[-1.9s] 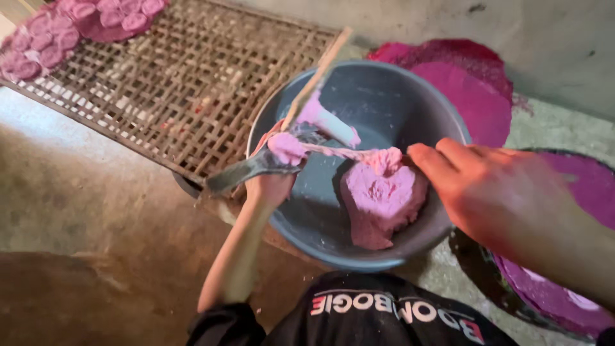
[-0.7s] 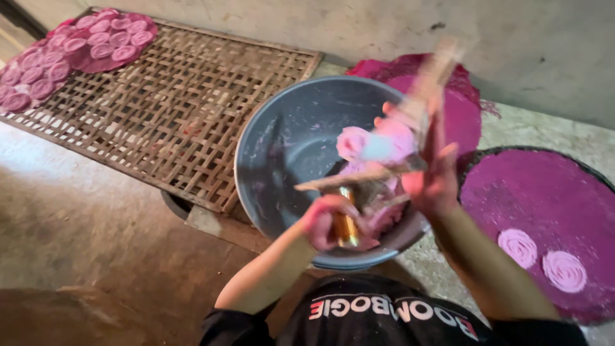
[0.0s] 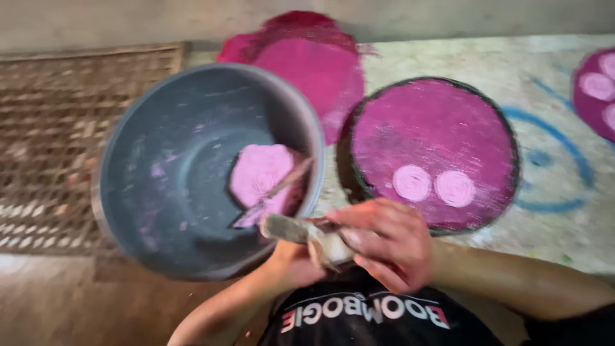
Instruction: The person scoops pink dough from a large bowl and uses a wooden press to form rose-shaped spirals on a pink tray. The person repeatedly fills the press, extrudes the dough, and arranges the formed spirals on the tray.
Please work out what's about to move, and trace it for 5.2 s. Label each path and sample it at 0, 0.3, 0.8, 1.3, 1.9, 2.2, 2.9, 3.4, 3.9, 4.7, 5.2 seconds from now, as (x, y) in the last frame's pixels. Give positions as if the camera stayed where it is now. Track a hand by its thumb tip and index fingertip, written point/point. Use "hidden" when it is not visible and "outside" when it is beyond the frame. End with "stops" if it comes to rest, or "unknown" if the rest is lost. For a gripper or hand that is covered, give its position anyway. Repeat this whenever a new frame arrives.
wooden dough press: (317, 240) (387, 189) (545, 141) (439, 154) (436, 141) (434, 141) (431, 131) (447, 129) (420, 139) (407, 119) (427, 94)
round pink tray with dark woven rim: (434, 156) (434, 156) (414, 146) (432, 130) stops
left hand: (347, 258)/(351, 236) (388, 224)/(396, 193) (348, 152)/(341, 140) (352, 112)/(382, 94) (361, 103)/(369, 90) (354, 98)/(366, 93) (350, 82)/(364, 80) (361, 80)/(378, 77) (329, 90)/(348, 90) (317, 73)/(336, 70) (333, 49)/(355, 47)
right hand: (356, 257)/(341, 230) (470, 254)/(405, 220) (548, 199)/(504, 162) (512, 169)/(458, 198) (487, 148)/(464, 163) (476, 156)/(469, 182) (479, 147)/(467, 181) (496, 146)/(501, 181) (473, 153)/(464, 185) (449, 133)/(432, 147) (478, 113)/(468, 141)

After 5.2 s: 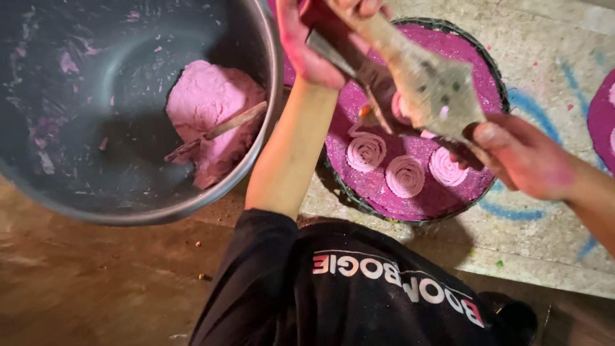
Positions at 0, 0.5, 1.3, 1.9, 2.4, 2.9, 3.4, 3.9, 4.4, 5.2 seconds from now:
wooden dough press: (421, 91) (409, 85) (433, 176) (540, 200) (534, 210) (534, 226) (328, 167) (153, 243) (160, 227) (155, 229)
right hand: (478, 128)/(454, 151) (480, 133)/(438, 127) (486, 219)/(450, 221) (571, 271)/(485, 211) (556, 277)/(486, 223) (550, 296)/(486, 231) (462, 218)/(421, 197) (366, 193)/(368, 186) (377, 189)/(380, 179) (366, 194)/(374, 182)

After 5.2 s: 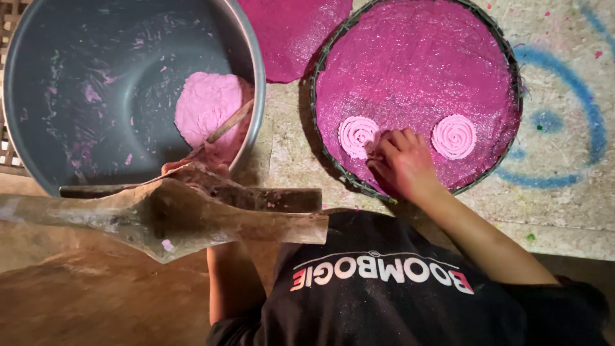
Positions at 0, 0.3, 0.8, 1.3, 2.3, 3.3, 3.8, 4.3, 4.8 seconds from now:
wooden dough press: (178, 211) (179, 213) (135, 239) (129, 265) outside outside (475, 119) (455, 96) (450, 104)
round pink tray with dark woven rim: (417, 98) (417, 98) (417, 98) (417, 98) (413, 94) (426, 70) stops
pink dough spiral: (359, 136) (359, 136) (359, 136) (359, 136) (359, 136) (383, 122) hidden hidden hidden
left hand: (221, 164)/(188, 156) (218, 166)/(185, 157) (184, 190)/(145, 183) (170, 195)/(131, 189) (325, 83)/(316, 70) (367, 132)/(375, 117) (367, 43)/(419, 3) (355, 35)/(372, 44) (334, 45)/(356, 55)
right hand: (377, 164)/(384, 150) (381, 151)/(390, 139) (399, 169)/(384, 153) (245, 107)/(232, 96) (530, 243)/(557, 208) (594, 180)/outside (557, 140)/(505, 170) (507, 110)/(497, 147) (504, 119)/(493, 147)

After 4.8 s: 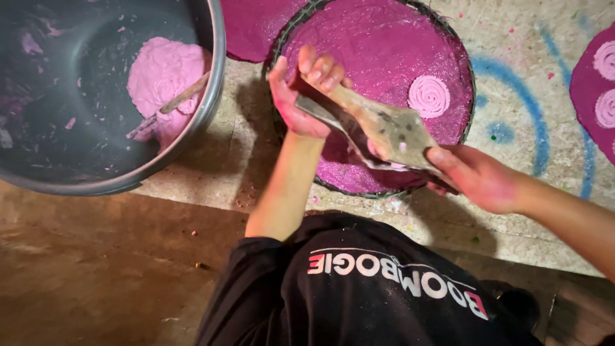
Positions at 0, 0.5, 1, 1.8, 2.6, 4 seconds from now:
wooden dough press: (389, 133) (381, 134) (387, 105) (395, 101) (414, 121) (415, 66)
left hand: (280, 60)/(303, 74) (264, 56)/(292, 72) (267, 27)/(299, 43) (278, 21)/(311, 38) (301, 46)/(331, 59) outside
right hand: (436, 151)/(426, 173) (427, 150)/(417, 175) (432, 126)/(424, 149) (442, 123)/(431, 137) (459, 137)/(461, 171) (483, 96)/(466, 115)

